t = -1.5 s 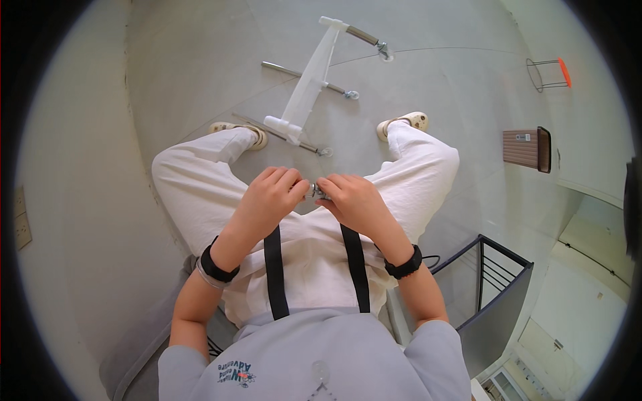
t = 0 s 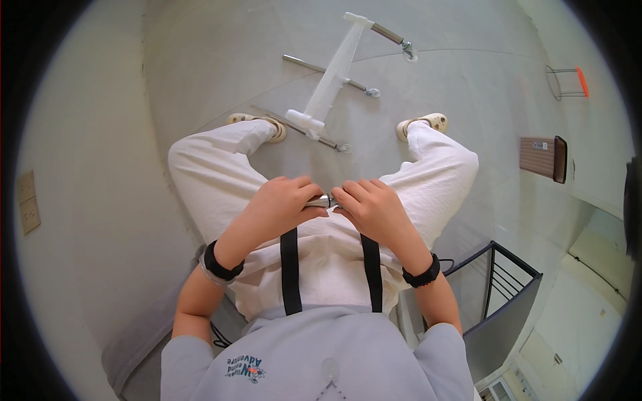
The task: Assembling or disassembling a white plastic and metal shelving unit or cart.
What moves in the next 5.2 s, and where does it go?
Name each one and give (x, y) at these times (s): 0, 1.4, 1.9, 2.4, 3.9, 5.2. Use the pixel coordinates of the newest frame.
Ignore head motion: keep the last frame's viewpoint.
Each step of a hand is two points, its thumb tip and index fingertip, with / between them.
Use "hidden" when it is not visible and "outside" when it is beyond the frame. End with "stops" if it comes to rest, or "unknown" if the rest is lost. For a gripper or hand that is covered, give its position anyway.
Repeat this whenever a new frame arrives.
small caster wheel: (344, 200) (351, 203) (356, 203) stops
left hand: (321, 213)/(313, 198) (324, 215)/(328, 192) (328, 214)/(334, 190) (327, 205)/(325, 198) (325, 216)/(337, 182) (325, 214)/(337, 182)
right hand: (340, 210)/(340, 194) (338, 198)/(349, 201) (342, 199)/(353, 202) (342, 197)/(348, 197) (346, 203)/(354, 201) (344, 202)/(353, 202)

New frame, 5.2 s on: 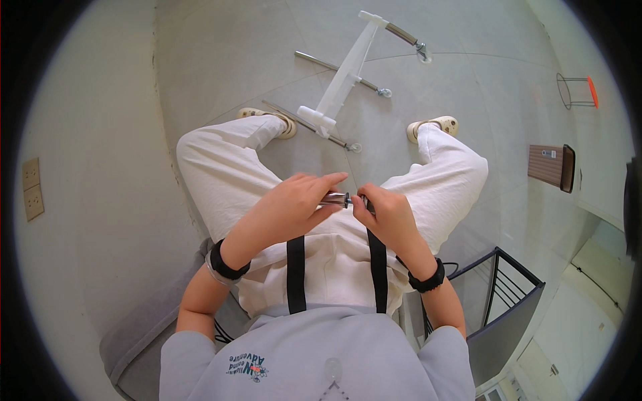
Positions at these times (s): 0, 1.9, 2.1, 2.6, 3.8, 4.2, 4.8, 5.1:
white plastic shelf with long metal legs: (347, 75) (347, 75) (347, 75) (347, 75) (347, 75) (339, 67) (365, 104) (356, 101)
short chrome tube: (328, 199) (356, 161) (416, 193) (456, 396) hidden hidden hidden hidden
short chrome tube: (401, 33) (401, 33) (401, 33) (401, 33) (401, 33) (398, 22) (427, 119) (415, 106)
small caster wheel: (423, 52) (423, 52) (423, 52) (423, 52) (423, 52) (421, 41) (427, 146) hidden
left hand: (333, 212)/(347, 179) (340, 169)/(352, 154) (376, 189)/(395, 170) (327, 100)/(325, 77) (313, 90)/(303, 67) (316, 84)/(301, 83) (321, 99)/(318, 92) (317, 116)/(306, 103)
right hand: (353, 201)/(363, 201) (343, 167)/(335, 157) (408, 195)/(410, 188) (466, 398)/(462, 395) (457, 356)/(458, 355) (520, 262)/(519, 258) (439, 161)/(442, 155) (415, 113)/(429, 103)

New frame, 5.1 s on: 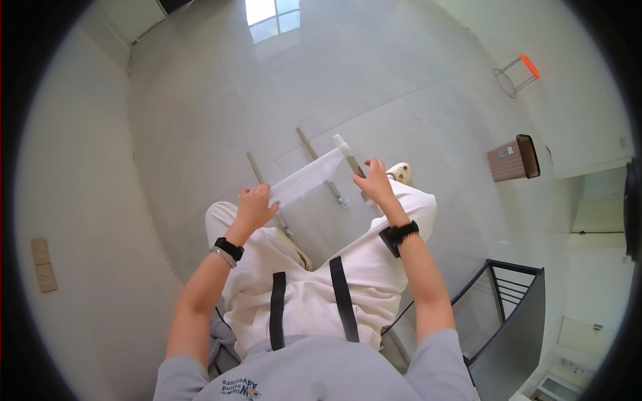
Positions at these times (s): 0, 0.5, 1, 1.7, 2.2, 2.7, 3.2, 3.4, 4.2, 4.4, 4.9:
white plastic shelf with long metal legs: (306, 180) (312, 188) (326, 188) stops
left hand: (277, 201)/(267, 192) (293, 217)/(282, 213) (322, 208)/(311, 204) (319, 204)/(311, 204) (318, 203)/(310, 203) (317, 201)/(310, 201) (317, 202)/(309, 201) (319, 202)/(311, 202) (314, 199)/(305, 199) (316, 200)/(308, 201) (318, 201)/(309, 203)
right hand: (355, 176)/(366, 163) (347, 166)/(354, 167) (347, 176)/(358, 178) (351, 169)/(354, 171) (344, 171)/(355, 173) (352, 172)/(358, 174) (351, 172)/(358, 172) (356, 179)/(364, 182) (351, 168)/(359, 169) (348, 167)/(355, 166) (345, 171)/(354, 176)

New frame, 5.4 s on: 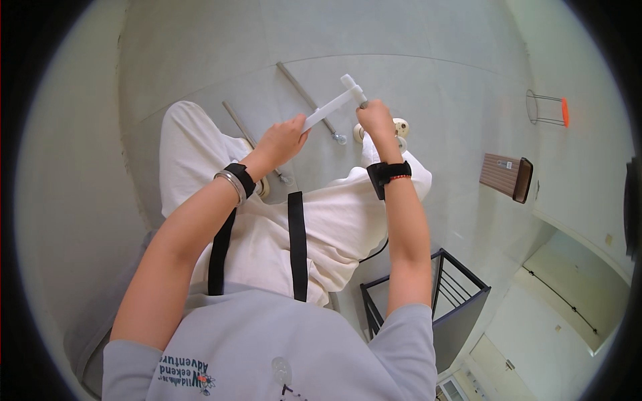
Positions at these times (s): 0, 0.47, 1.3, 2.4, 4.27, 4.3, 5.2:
white plastic shelf with long metal legs: (321, 114) (322, 112) (321, 111) (304, 130) stops
short chrome tube: (370, 111) (372, 113) (388, 131) (277, 152) (269, 176) (269, 176) (274, 175)
small caster wheel: (400, 143) (392, 146) (368, 154) (318, 174) (307, 183) (307, 183) (313, 184)
left hand: (309, 130)/(299, 127) (308, 126)/(298, 124) (309, 129)/(305, 114) (265, 158)/(276, 146) (277, 192)/(290, 161) (277, 192)/(291, 160) (279, 184)/(290, 162)
right hand: (361, 110)/(365, 113) (361, 109)/(364, 114) (377, 109)/(377, 122) (309, 150)/(299, 161) (299, 165)/(302, 173) (299, 165)/(302, 174) (303, 164)/(309, 176)

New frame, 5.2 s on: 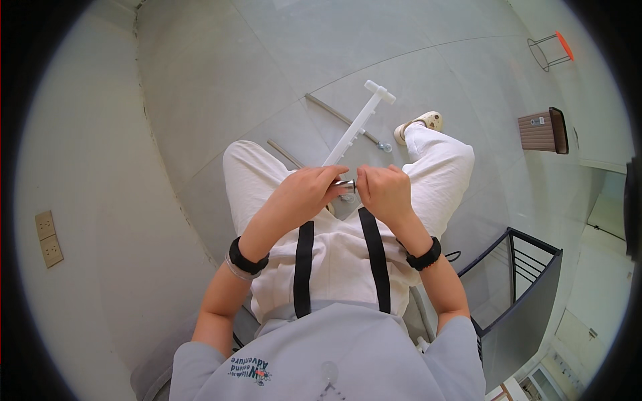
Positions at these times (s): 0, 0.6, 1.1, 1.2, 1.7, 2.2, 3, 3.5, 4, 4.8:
left hand: (342, 193)/(346, 172) (339, 198)/(344, 172) (337, 198)/(339, 177) (339, 199)/(339, 179) (340, 200)/(341, 179) (336, 199)/(336, 177) (339, 198)/(328, 184) (335, 202)/(329, 181) (333, 200)/(327, 184) (327, 201)/(321, 192)

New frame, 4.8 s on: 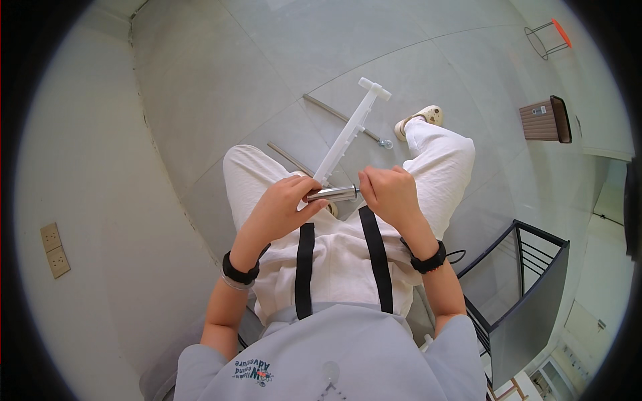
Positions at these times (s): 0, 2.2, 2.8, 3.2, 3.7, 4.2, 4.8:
white plastic shelf with long metal legs: (344, 138) (363, 160) (352, 137) (349, 127) (337, 132) (308, 89) (335, 110)
left hand: (324, 202)/(318, 193) (329, 173)/(341, 137) (333, 175)/(322, 137) (336, 165)/(323, 135) (323, 150)/(313, 143) (286, 130)/(273, 123) (241, 186)/(239, 189)
right hand: (360, 175)/(370, 185) (394, 385)/(396, 391) (530, 266)/(531, 263) (371, 146)/(373, 137) (422, 193)/(420, 191) (432, 173)/(429, 170) (459, 59)/(422, 57)

